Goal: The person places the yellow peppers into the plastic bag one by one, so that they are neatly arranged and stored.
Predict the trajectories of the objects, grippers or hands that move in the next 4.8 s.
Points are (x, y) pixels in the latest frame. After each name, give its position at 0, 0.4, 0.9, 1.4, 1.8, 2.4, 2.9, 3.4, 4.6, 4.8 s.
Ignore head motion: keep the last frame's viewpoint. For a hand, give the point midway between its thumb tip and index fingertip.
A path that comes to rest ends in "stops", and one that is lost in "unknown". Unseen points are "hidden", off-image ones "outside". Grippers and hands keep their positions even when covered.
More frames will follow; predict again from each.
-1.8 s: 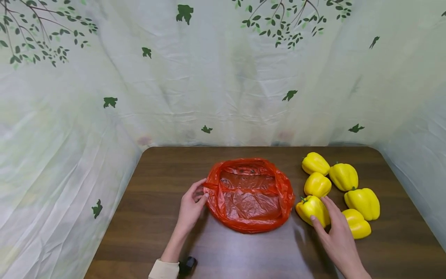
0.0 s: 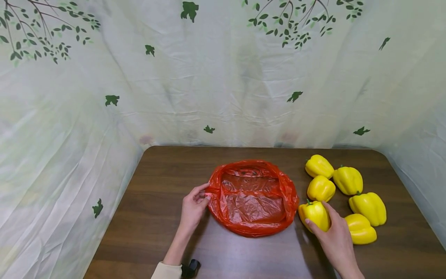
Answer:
yellow bell pepper: (314, 216) (315, 215) (315, 211) (315, 206) (310, 197) (297, 192) (289, 188) (281, 185) (265, 188) (263, 187)
right hand: (308, 211) (311, 210) (314, 206) (314, 202) (309, 197) (296, 195) (289, 191) (280, 188) (260, 185) (257, 184)

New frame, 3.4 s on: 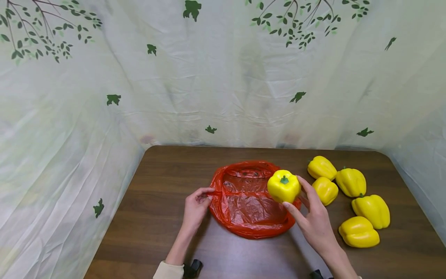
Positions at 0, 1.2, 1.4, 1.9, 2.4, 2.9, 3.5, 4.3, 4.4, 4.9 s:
yellow bell pepper: (284, 187) (268, 189) (265, 188) (258, 185) (253, 183) (249, 182) (244, 180) (242, 181) (241, 181) (237, 180)
right hand: (283, 190) (262, 186) (259, 185) (252, 181) (246, 181) (242, 176) (236, 175) (235, 174) stops

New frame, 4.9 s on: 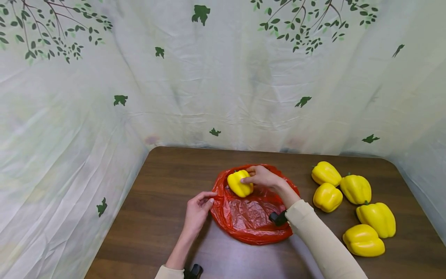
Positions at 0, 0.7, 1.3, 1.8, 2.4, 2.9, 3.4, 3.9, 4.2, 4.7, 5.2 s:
right hand: (236, 176) (233, 174) (235, 173) (234, 175) (235, 177) (236, 175) (243, 180) (250, 191) (257, 199) (269, 209) (282, 219)

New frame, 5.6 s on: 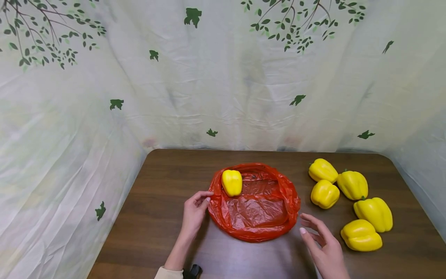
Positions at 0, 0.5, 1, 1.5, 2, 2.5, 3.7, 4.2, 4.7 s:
right hand: (293, 218) (314, 222) (333, 228) (354, 233) (369, 234) (368, 233) (355, 229) stops

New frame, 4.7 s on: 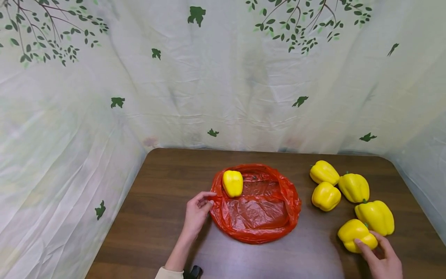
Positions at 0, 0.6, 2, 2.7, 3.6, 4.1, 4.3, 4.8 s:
yellow bell pepper: (358, 236) (349, 235) (325, 212) (310, 204) (288, 198) (276, 196) (271, 195) (262, 192)
right hand: (357, 232) (348, 231) (322, 208) (305, 201) (283, 196) (269, 195) (264, 193) (255, 189)

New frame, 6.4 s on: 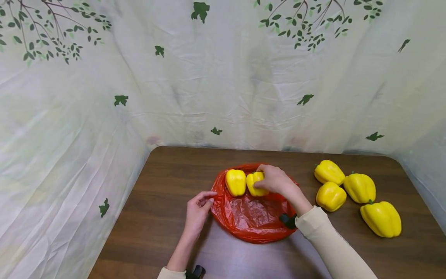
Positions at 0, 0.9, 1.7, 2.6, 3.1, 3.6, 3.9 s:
right hand: (249, 179) (248, 176) (250, 174) (252, 178) (259, 188) (275, 194) (288, 202)

